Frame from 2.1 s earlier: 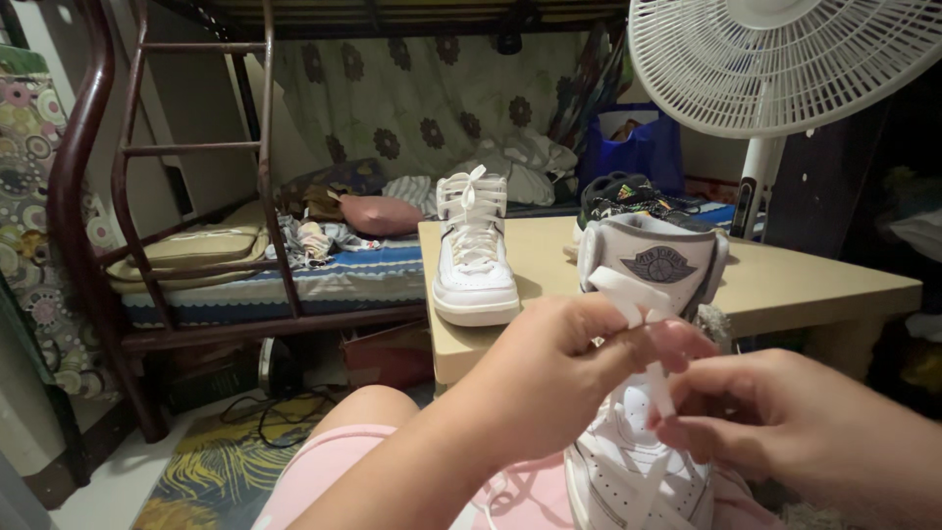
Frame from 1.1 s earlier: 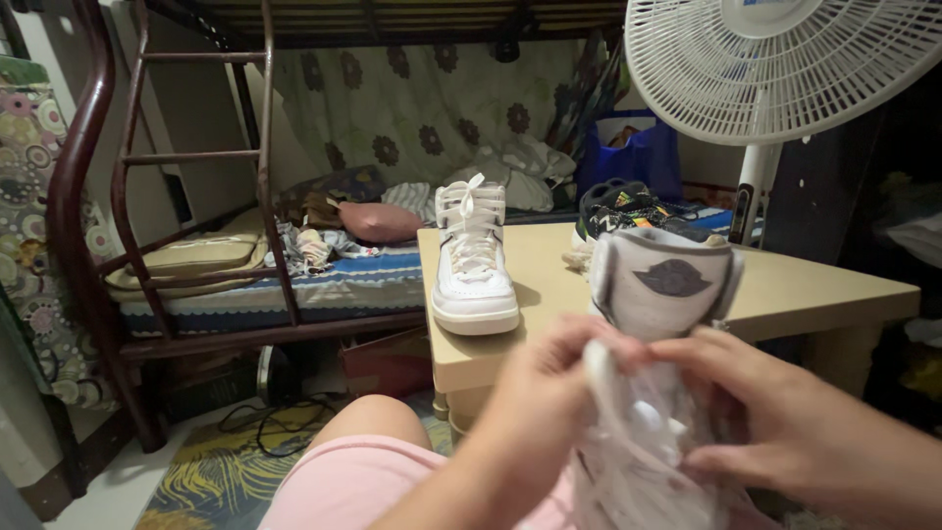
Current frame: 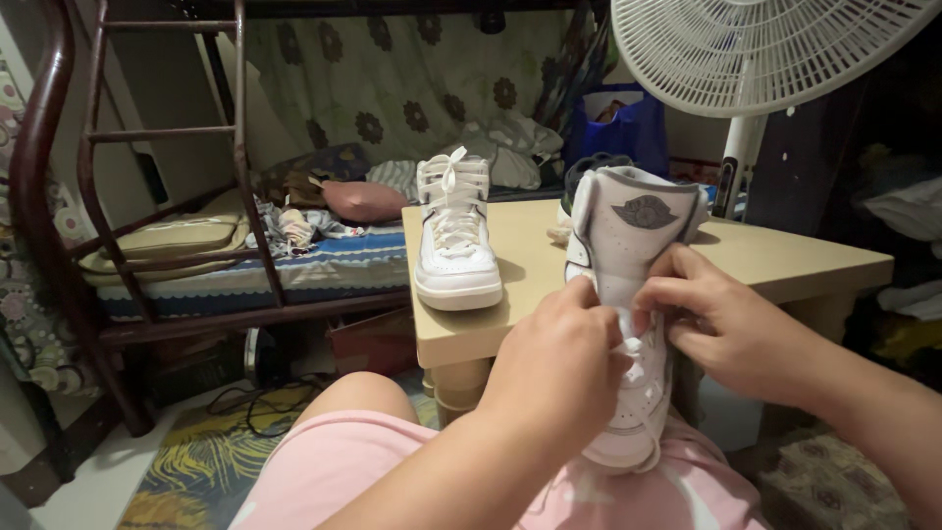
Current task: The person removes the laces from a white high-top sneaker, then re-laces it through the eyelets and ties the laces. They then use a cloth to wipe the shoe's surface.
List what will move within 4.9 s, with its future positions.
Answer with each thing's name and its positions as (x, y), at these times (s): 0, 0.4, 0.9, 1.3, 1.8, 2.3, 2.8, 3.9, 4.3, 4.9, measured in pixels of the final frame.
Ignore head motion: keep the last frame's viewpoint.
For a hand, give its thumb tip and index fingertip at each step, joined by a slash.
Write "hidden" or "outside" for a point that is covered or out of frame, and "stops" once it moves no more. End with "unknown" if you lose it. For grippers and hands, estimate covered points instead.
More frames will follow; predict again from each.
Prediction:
white shoelace: (633, 368) (611, 363) (568, 342) (634, 386) (675, 403) (685, 412) (685, 407) (595, 380) (667, 399) (594, 354)
left hand: (622, 366)/(611, 348) (613, 369)/(577, 364) (552, 268)/(529, 263) (639, 274)/(611, 337) (670, 388)/(639, 365) (669, 378)/(636, 363) (648, 351)/(651, 349) (489, 228)/(550, 219) (610, 358)/(620, 348) (431, 177)/(440, 181)
right hand: (672, 332)/(635, 319) (661, 321)/(624, 310) (660, 323)/(647, 320) (659, 331)/(630, 320) (662, 324)/(637, 314) (660, 325)/(634, 309) (666, 326)/(633, 304) (678, 332)/(653, 331) stops

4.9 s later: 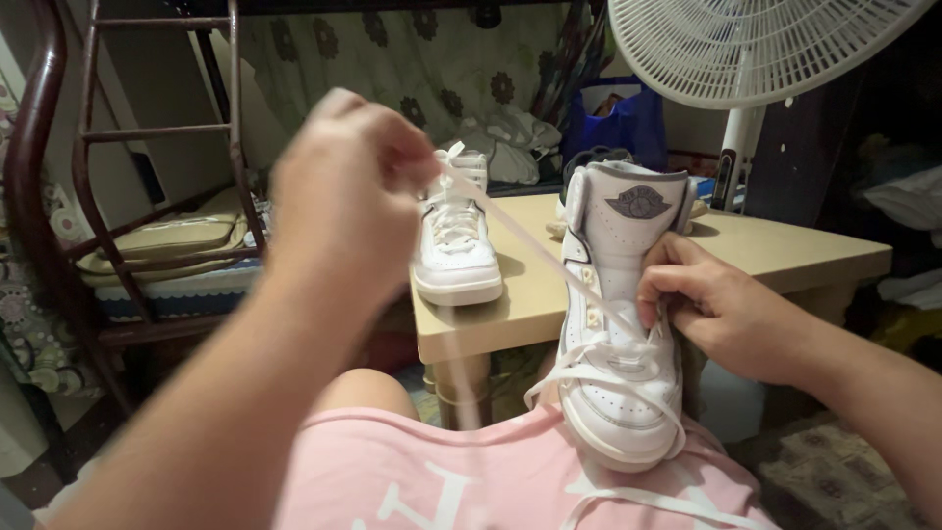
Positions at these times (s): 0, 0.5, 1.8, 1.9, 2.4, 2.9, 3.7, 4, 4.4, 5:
white shoelace: (596, 346) (646, 395) (656, 428) (642, 454) (672, 443) (698, 434) (601, 398) (673, 412) (671, 405) (638, 415)
left hand: (431, 171)/(440, 174) (630, 366)/(629, 333) (656, 443)/(625, 410) (687, 399)/(636, 354) (718, 503)/(742, 493) (662, 426)/(641, 382) (691, 430)/(702, 406) (658, 376)/(688, 327) (605, 373)/(621, 323) (577, 360)/(617, 322)
right hand: (674, 318)/(651, 319) (679, 336)/(637, 309) (650, 352)/(647, 333) (649, 348)/(637, 322) (653, 347)/(647, 330) (660, 349)/(648, 328) (657, 350)/(643, 330) (665, 365)/(672, 334) (707, 416)/(715, 420) (681, 393)/(694, 398)

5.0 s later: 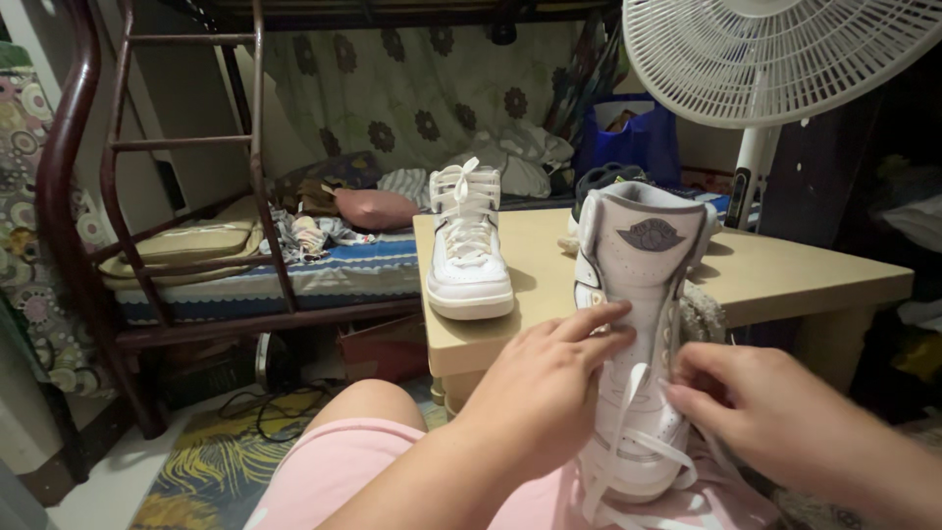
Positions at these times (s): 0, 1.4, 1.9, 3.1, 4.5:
white shoelace: (648, 434) (694, 440) (682, 438) (658, 439) (657, 456)
left hand: (587, 377)/(628, 340) (568, 373)/(625, 336) (564, 380)/(628, 336) (619, 388)/(583, 328) (638, 394)/(622, 384)
right hand: (691, 414)/(704, 419) (769, 471)/(775, 472) (711, 473)/(726, 479) (663, 391)/(674, 403) (636, 365)/(627, 364)

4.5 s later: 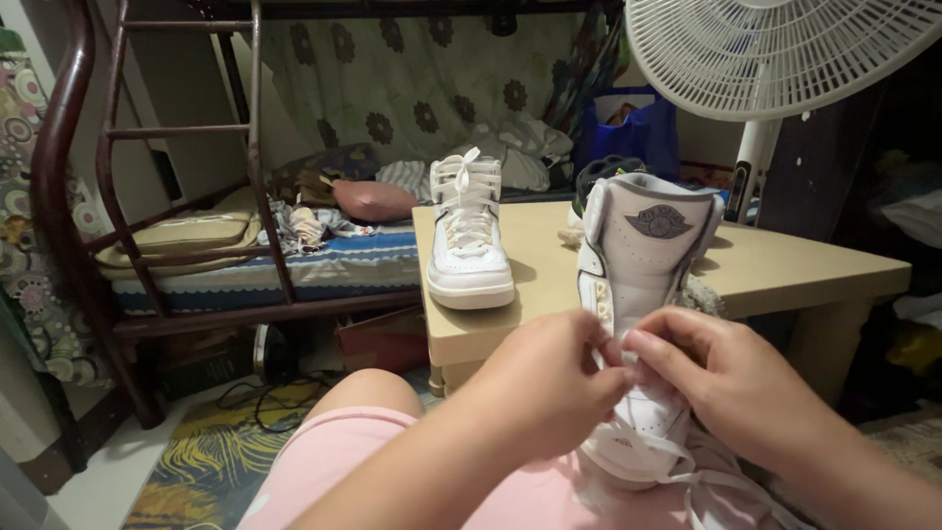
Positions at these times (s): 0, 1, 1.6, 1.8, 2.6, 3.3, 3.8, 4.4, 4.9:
white shoelace: (655, 442) (649, 391) (617, 384) (668, 428) (672, 447) (675, 425) (657, 432) (671, 460) (667, 465)
left hand: (638, 381)/(621, 371) (508, 319)/(497, 317) (375, 107)/(401, 117) (472, 335)/(490, 309) (640, 393)/(632, 296) (664, 440)/(625, 297) (658, 431)/(626, 296) (648, 434)/(626, 302) (648, 435)/(628, 300)
right hand: (635, 353)/(625, 352) (695, 316)/(664, 335) (683, 320)/(658, 338) (680, 317)/(655, 340) (632, 360)/(642, 372) (643, 368)/(665, 379) (685, 471)/(721, 485) (644, 420)/(662, 424) (616, 377)/(623, 377)

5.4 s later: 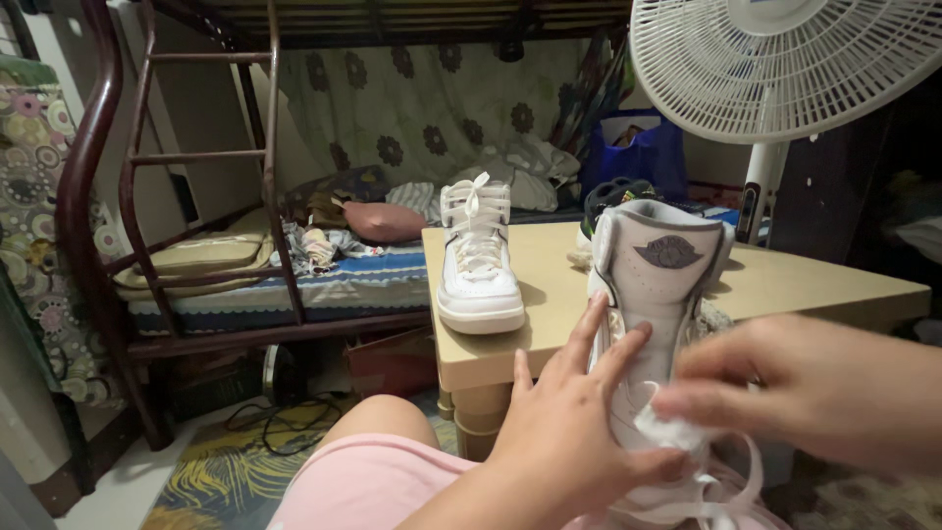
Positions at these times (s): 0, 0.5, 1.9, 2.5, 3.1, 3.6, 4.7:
white shoelace: (699, 456) (701, 503) (677, 481) (708, 476) (713, 499) (706, 500) (712, 491)
left hand: (671, 471)/(635, 325) (678, 482)/(638, 324) (674, 476)/(637, 320) (686, 482)/(638, 320) (682, 472)/(612, 333) (666, 474)/(620, 344) (666, 475)/(617, 342)
right hand: (669, 410)/(706, 435) (640, 409)/(658, 415) (624, 398)/(649, 399) (643, 398)/(674, 412) (648, 386)/(657, 396) (648, 375)/(663, 403) (652, 393)/(672, 408)

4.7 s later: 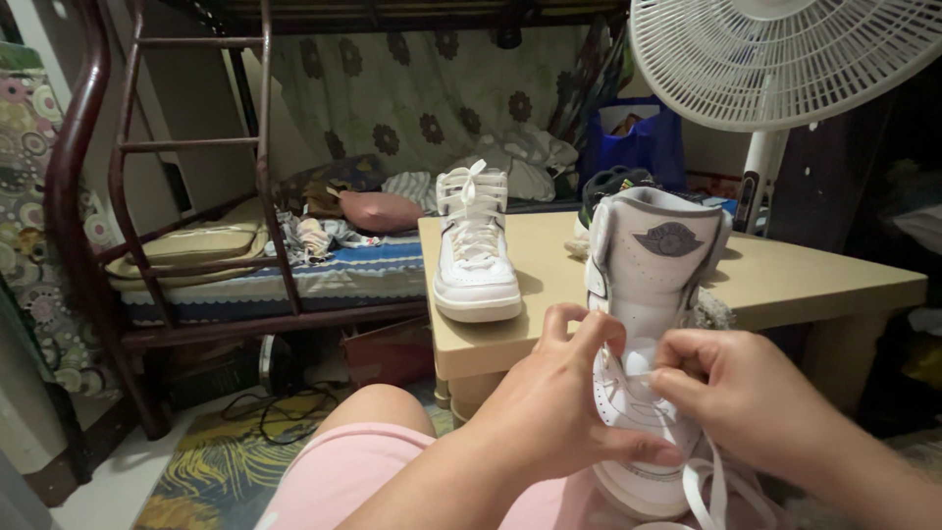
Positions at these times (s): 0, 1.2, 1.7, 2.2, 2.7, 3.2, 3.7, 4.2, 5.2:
white high-top sneaker: (648, 350) (644, 350) (655, 346) (654, 289) (587, 328) (567, 324) (500, 327) (562, 332) (562, 336)
white shoelace: (709, 478) (692, 493) (721, 501) stops
beige cloth: (711, 309) (711, 309) (711, 309) (711, 309) (711, 309) (646, 268) (610, 365) (706, 314) (718, 354)
left hand: (662, 463)/(615, 331) (656, 463)/(615, 335) (647, 430)/(576, 308) (676, 431)/(579, 296) (564, 346)/(519, 258) (527, 286)/(518, 280) (506, 291)/(521, 300) (531, 277)/(490, 291) (508, 284)/(466, 284)
right hand: (649, 382)/(668, 397) (643, 357)/(650, 357) (688, 338)/(698, 336) (623, 325)/(663, 321) (673, 387)/(611, 303) (696, 270)/(698, 265) (566, 272)/(549, 240) (669, 280)/(684, 236) (686, 317)/(647, 271)

